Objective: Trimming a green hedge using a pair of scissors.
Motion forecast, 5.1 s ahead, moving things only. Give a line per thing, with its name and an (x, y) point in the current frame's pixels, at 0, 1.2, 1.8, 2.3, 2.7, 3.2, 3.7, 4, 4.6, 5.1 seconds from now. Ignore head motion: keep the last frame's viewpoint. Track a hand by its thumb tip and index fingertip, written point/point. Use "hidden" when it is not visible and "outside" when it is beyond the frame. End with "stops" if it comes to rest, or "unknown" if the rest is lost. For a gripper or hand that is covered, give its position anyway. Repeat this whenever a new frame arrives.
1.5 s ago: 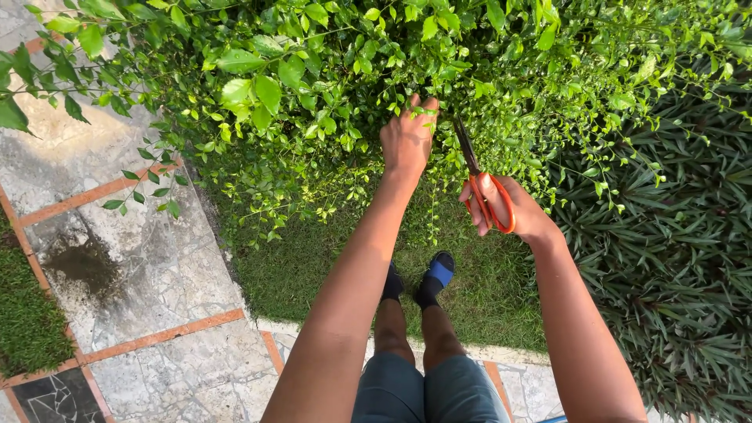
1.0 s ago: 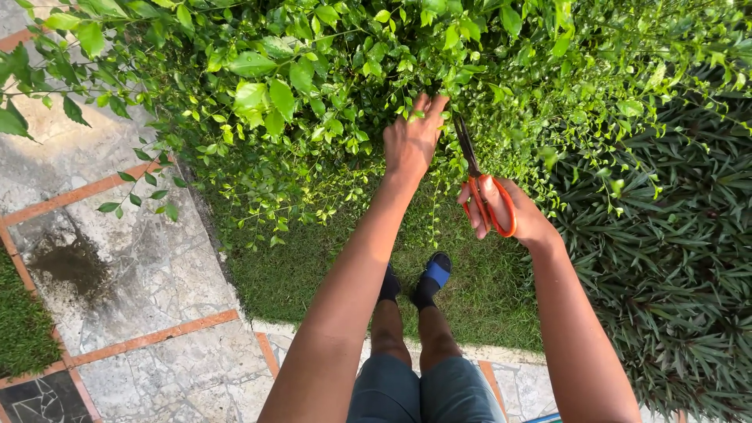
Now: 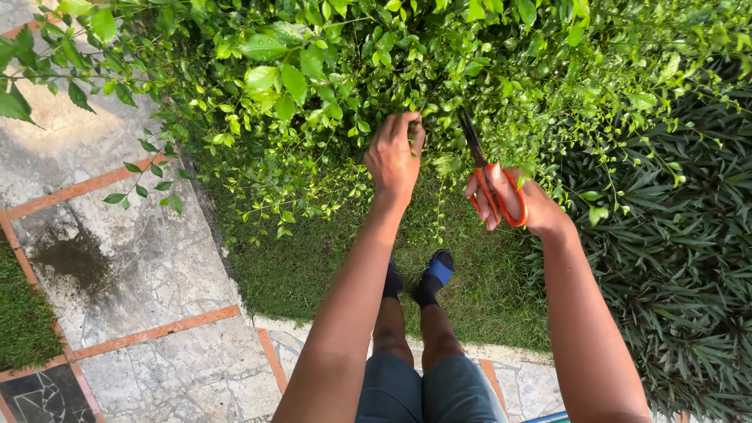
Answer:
orange-handled scissors: (484, 169) (461, 158) (477, 175) (479, 173) (482, 175) (473, 183) (464, 165) (459, 160) (468, 172) (473, 179)
left hand: (411, 121)/(409, 113) (424, 134)/(420, 129) (446, 167)/(410, 169) (417, 138)/(422, 136) (451, 130)/(450, 137) (433, 145)/(426, 145) (428, 151)/(422, 151) (428, 154)/(425, 155) (411, 161)/(410, 174) (438, 115)/(436, 99)
right hand: (494, 165)/(470, 193) (456, 149)/(459, 179) (485, 167)/(464, 196) (489, 167)/(465, 195) (490, 171)/(469, 199) (470, 176)/(466, 208) (467, 152)/(454, 189) (461, 146)/(451, 184) (474, 163)/(458, 199) (487, 168)/(462, 203)

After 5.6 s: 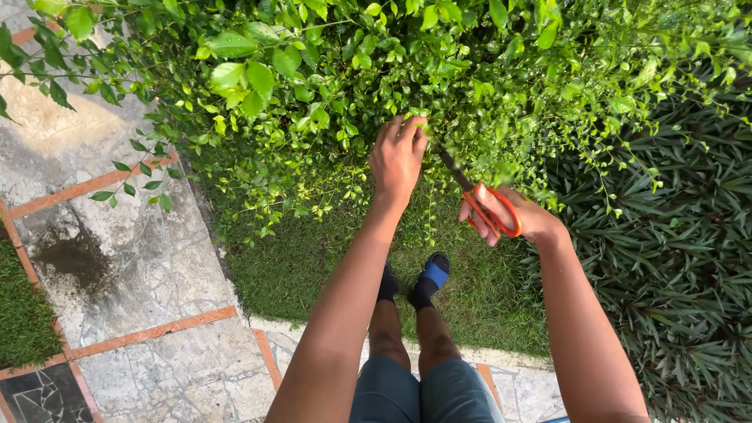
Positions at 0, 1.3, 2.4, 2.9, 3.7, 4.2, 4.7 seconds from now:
orange-handled scissors: (472, 195) (466, 157) (468, 214) (489, 204) (491, 170) (495, 172) (512, 176)
left hand: (421, 133)/(420, 122) (423, 142)/(418, 137) (408, 195)/(407, 198) (428, 204)/(421, 195) (434, 138)/(433, 136) (419, 169)/(423, 171) (471, 159)/(475, 144)
right hand: (477, 189)/(463, 221) (465, 151)/(463, 182) (467, 212)/(462, 235) (491, 200)/(479, 225) (490, 168)/(481, 196) (495, 169)/(483, 196) (514, 171)/(495, 199)

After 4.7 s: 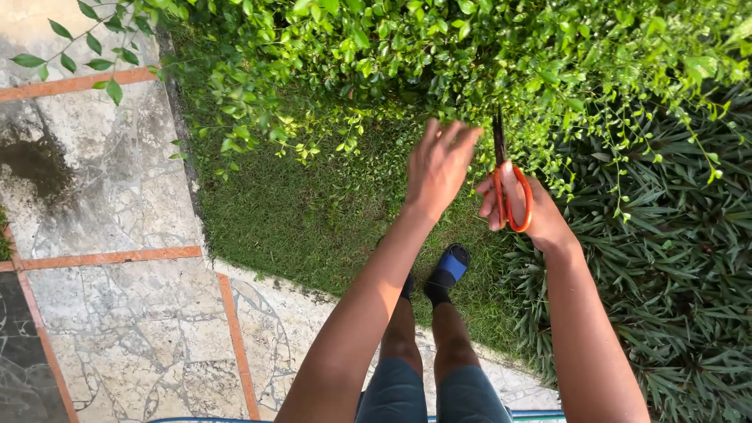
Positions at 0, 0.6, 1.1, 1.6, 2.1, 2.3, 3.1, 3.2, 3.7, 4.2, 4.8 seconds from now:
orange-handled scissors: (504, 170) (488, 174) (477, 165) (464, 154) (473, 167) (475, 183) (491, 186) (497, 183) (511, 178) (504, 157) (487, 122)
left hand: (464, 145)/(472, 129) (436, 115)/(431, 114) (430, 119)/(426, 118) (436, 122)/(430, 121) (419, 124)/(414, 127) (396, 147)/(397, 142) (424, 113)/(425, 102) (433, 103)/(437, 92) (434, 115)/(444, 111) (431, 109)/(423, 104) (434, 108)/(426, 104)
right hand: (507, 165)/(481, 192) (499, 168)/(467, 199) (476, 154)/(462, 191) (464, 141)/(450, 180) (481, 158)/(461, 192) (482, 178)/(462, 208) (508, 188)/(471, 211) (518, 185)/(474, 208) (517, 184)/(492, 207) (492, 180)/(529, 159) (485, 141)/(519, 108)

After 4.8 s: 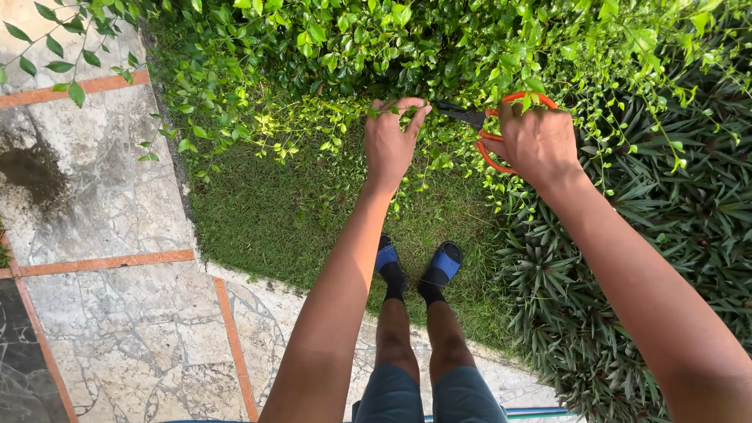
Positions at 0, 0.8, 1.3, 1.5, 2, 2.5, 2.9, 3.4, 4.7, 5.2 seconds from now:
orange-handled scissors: (483, 122) (483, 132) (508, 132) (512, 140) (502, 134) (491, 127) (499, 134) (523, 153) (503, 117) (479, 111)
left hand: (429, 110)/(420, 106) (408, 106)/(408, 112) (412, 127)/(409, 136) (442, 99)/(433, 99) (445, 94)/(439, 93) (449, 97)/(444, 98) (442, 106)/(434, 106) (465, 97)/(463, 85) (447, 78)/(437, 74) (423, 91)/(416, 89)
right hand: (481, 142)/(514, 107) (473, 155)/(512, 126) (488, 156)/(535, 141) (503, 142)/(500, 172) (495, 128)/(492, 166) (484, 119)/(477, 156) (497, 141)/(489, 163) (503, 170)/(536, 172) (484, 151)/(539, 122) (476, 139)/(514, 99)

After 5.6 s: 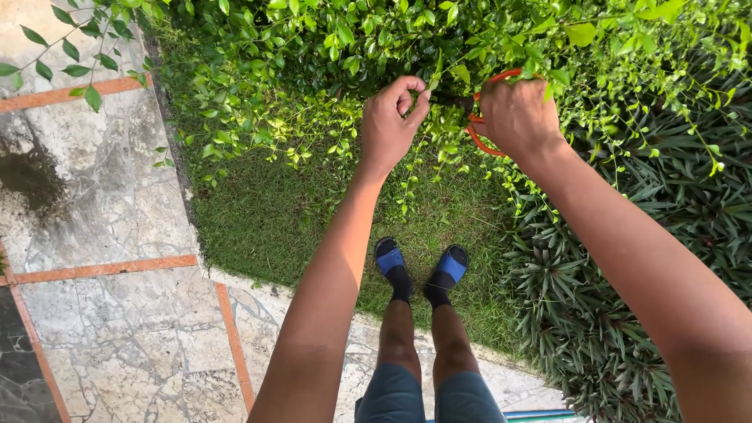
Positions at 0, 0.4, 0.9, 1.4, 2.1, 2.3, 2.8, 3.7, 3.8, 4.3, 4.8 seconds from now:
orange-handled scissors: (474, 107) (472, 123) (473, 174) (470, 193) (463, 195) (462, 196) (475, 182) (463, 200) (463, 198) (454, 183) (451, 169)
long hedge shoot with broad leaves: (511, 38) (516, 44) (480, 96) (367, 129) (323, 216) (324, 212) hidden hidden hidden hidden hidden
left hand: (428, 95)/(422, 95) (429, 98)/(424, 97) (402, 173)/(397, 171) (401, 208)/(399, 207) (400, 206)/(396, 207) (402, 201)/(400, 203) (417, 184)/(418, 181) (433, 148)/(423, 141) (435, 145)/(426, 137) (432, 148)/(432, 146) (430, 149)/(432, 149)
right hand: (478, 124)/(508, 110) (470, 144)/(507, 131) (454, 200)/(506, 177) (455, 203)/(469, 210) (450, 198)/(462, 216) (450, 202)/(464, 220) (467, 190)/(470, 204) (456, 207)/(450, 215) (456, 206)/(449, 213) (448, 186)/(440, 196) (444, 169)/(439, 182)

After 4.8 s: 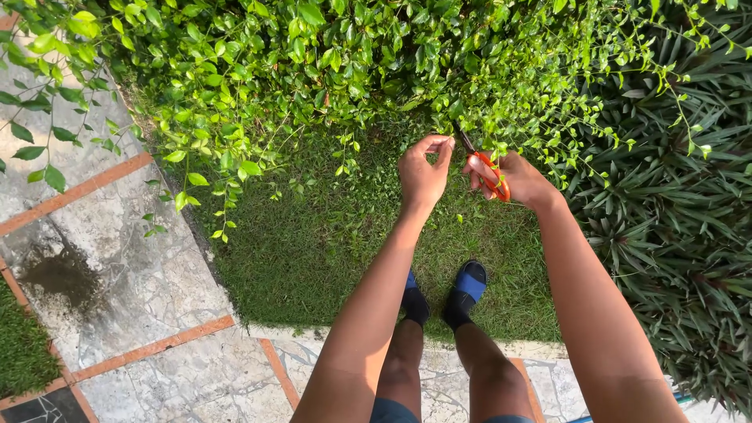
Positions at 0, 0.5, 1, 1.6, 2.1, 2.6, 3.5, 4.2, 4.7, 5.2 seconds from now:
orange-handled scissors: (478, 160) (480, 158) (492, 194) (487, 178) (482, 167) (464, 150) (508, 187) (517, 178) (488, 155) (496, 170)
left hand: (450, 145)/(451, 144) (442, 150)/(441, 148) (420, 159)/(416, 159) (444, 99)/(441, 107) (436, 122)/(433, 121) (434, 123)/(434, 122) (458, 116)/(454, 119) (451, 108)/(447, 110) (441, 115)/(436, 115) (436, 109)/(433, 112)
right hand: (471, 162)/(467, 177) (473, 159)/(471, 178) (498, 197)/(477, 216) (496, 179)/(471, 201) (485, 170)/(472, 191) (463, 151)/(455, 172) (532, 196)/(486, 210) (531, 182)/(498, 202) (489, 153)/(479, 178) (505, 168)/(482, 199)

